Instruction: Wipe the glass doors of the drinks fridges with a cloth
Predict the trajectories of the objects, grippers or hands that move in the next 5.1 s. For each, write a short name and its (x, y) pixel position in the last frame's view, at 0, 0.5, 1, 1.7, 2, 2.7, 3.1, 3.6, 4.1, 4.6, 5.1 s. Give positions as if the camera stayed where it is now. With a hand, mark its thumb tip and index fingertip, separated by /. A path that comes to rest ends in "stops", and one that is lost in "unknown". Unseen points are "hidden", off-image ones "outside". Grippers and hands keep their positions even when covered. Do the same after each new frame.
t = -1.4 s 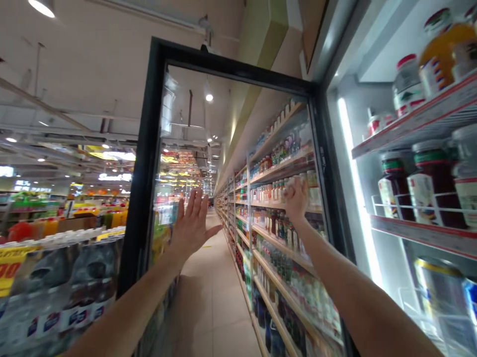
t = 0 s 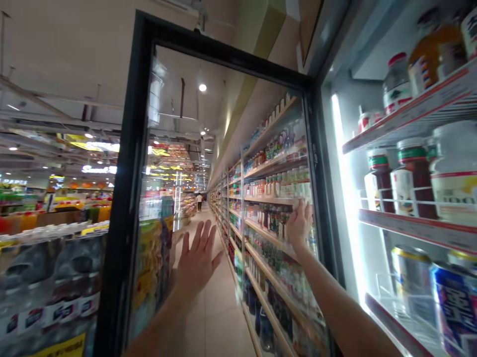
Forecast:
small white cloth: (303, 211) (289, 219) (288, 230) (247, 244) (236, 256) (290, 256) (302, 254) (308, 263) (269, 262) (227, 261) (249, 217)
left hand: (221, 249)/(216, 227) (221, 248)/(214, 226) (221, 246)/(214, 224) (209, 284)/(202, 261) (209, 284)/(201, 261) (209, 285)/(202, 265) (209, 284)/(203, 264) (209, 285)/(202, 265) (208, 285)/(202, 264) (206, 285)/(201, 264) (205, 290)/(202, 269)
right hand: (290, 213)/(293, 199) (280, 228)/(284, 212) (283, 240)/(286, 223) (250, 255)/(241, 241) (251, 263)/(242, 248) (279, 265)/(283, 247) (289, 264)/(294, 246) (299, 268)/(304, 251) (275, 274)/(269, 258) (237, 259)/(220, 255) (256, 226)/(242, 220)

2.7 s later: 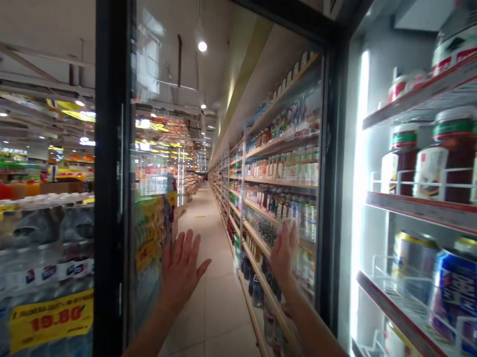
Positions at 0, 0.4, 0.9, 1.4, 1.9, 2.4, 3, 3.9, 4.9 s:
small white cloth: (288, 234) (301, 233) (305, 241) (266, 238) (224, 235) (249, 193) (300, 163) (204, 151) (211, 240)
left hand: (205, 256)/(198, 237) (205, 255)/(198, 237) (205, 256)/(198, 238) (204, 256)/(198, 237) (202, 256)/(197, 237) (201, 260)/(197, 241) (198, 259)/(197, 241) (190, 262)/(191, 243) (175, 273)/(174, 252)
right hand: (277, 241)/(282, 225) (286, 241)/(293, 225) (296, 246)/(303, 230) (271, 249)/(266, 235) (234, 234)/(217, 229) (256, 203)/(241, 196) (284, 171)/(284, 152) (209, 170)/(193, 154) (218, 251)/(203, 241)

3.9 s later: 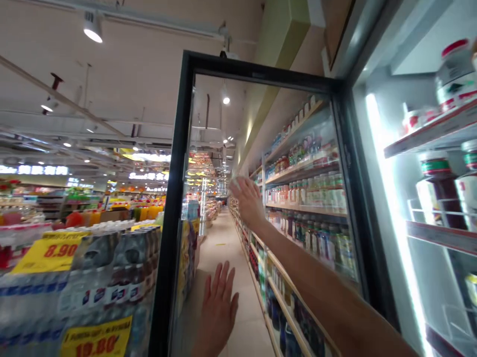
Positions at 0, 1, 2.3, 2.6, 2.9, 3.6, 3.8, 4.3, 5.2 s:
small white cloth: (240, 187) (248, 270) (283, 285) (275, 282) (349, 277) (351, 280) (330, 284) (293, 282) (315, 260)
left hand: (230, 292)/(232, 272) (218, 303)/(218, 280) (223, 297)/(222, 278) (244, 296)/(246, 275) (266, 297)/(265, 273) (262, 295)/(260, 273) stops
right hand: (244, 203)/(232, 191) (255, 283)/(241, 270) (290, 298)/(281, 279) (284, 293)/(274, 274) (332, 282)/(333, 262) (337, 289)/(336, 269) (328, 294)/(328, 274) (302, 292)/(293, 276) (299, 279)/(300, 259)

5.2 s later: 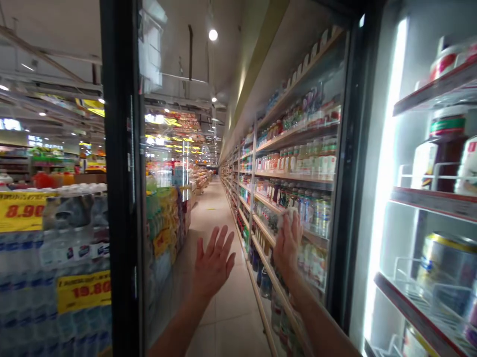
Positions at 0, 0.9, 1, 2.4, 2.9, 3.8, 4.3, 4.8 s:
small white cloth: (291, 222) (235, 265) (227, 246) (203, 214) (174, 170) (210, 169) (202, 152) (229, 169)
left hand: (233, 253)/(233, 234) (232, 271)/(245, 256) (228, 261)/(239, 246) (206, 222)/(215, 206) (197, 189)/(198, 170) (216, 184)/(224, 169) (220, 174)/(221, 156) (232, 179)/(239, 166)
right hand: (273, 239)/(276, 222) (266, 232)/(267, 215) (266, 231)/(267, 215) (250, 221)/(247, 205) stops

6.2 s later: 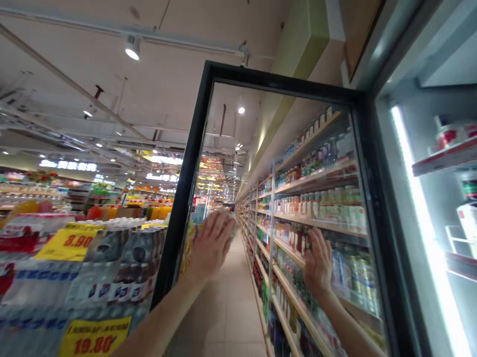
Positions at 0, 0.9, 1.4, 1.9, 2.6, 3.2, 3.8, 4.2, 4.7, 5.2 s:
small white cloth: (223, 224) (226, 267) (224, 234) (220, 237) (271, 233) (318, 244) (270, 249) (303, 229) (300, 224) (306, 203)
left hand: (236, 247)/(243, 232) (227, 281)/(238, 265) (229, 247)/(233, 228) (217, 271)/(202, 241) (221, 274)/(218, 245) (224, 270)/(220, 243) (242, 259)/(235, 233) (242, 257)/(238, 232) (249, 236)/(241, 211) (248, 237)/(241, 212)
right hand: (309, 251)/(311, 232) (306, 250)/(306, 232) (301, 250)/(301, 231) (227, 253)/(221, 242) (277, 248)/(266, 231) (302, 255)/(306, 236) (282, 262)/(270, 245) (310, 245)/(305, 226) (310, 235)/(303, 217) (306, 218)/(300, 203)

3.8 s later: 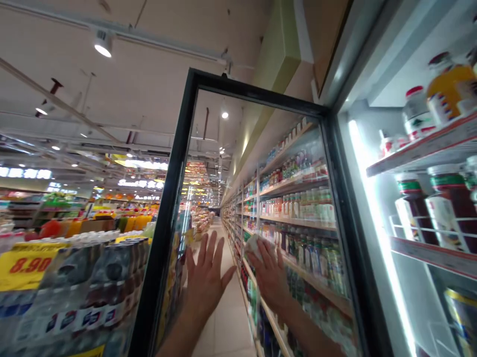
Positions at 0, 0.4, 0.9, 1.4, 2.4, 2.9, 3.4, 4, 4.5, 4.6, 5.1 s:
small white cloth: (257, 250) (285, 228) (282, 224) (287, 205) (300, 206) (274, 228) (297, 243) (272, 263) (275, 272) (305, 263) (307, 273)
left hand: (231, 263)/(223, 238) (231, 260)/(226, 237) (237, 239)/(229, 217) (236, 241)/(228, 218) (235, 241)/(229, 218) (243, 258)/(236, 232) (240, 277)/(237, 248) (241, 293)/(236, 257) (240, 319)/(235, 278) (238, 316)/(235, 277) (234, 311)/(235, 277)
right hand: (268, 261)/(257, 246) (291, 243)/(286, 226) (291, 233)/(285, 218) (287, 219)/(282, 205) (286, 218)/(284, 202) (283, 239)/(278, 222) (288, 260)/(285, 240) (281, 278)/(277, 256) (280, 290)/(272, 268) (292, 281)/(291, 259) (297, 289)/(298, 266)

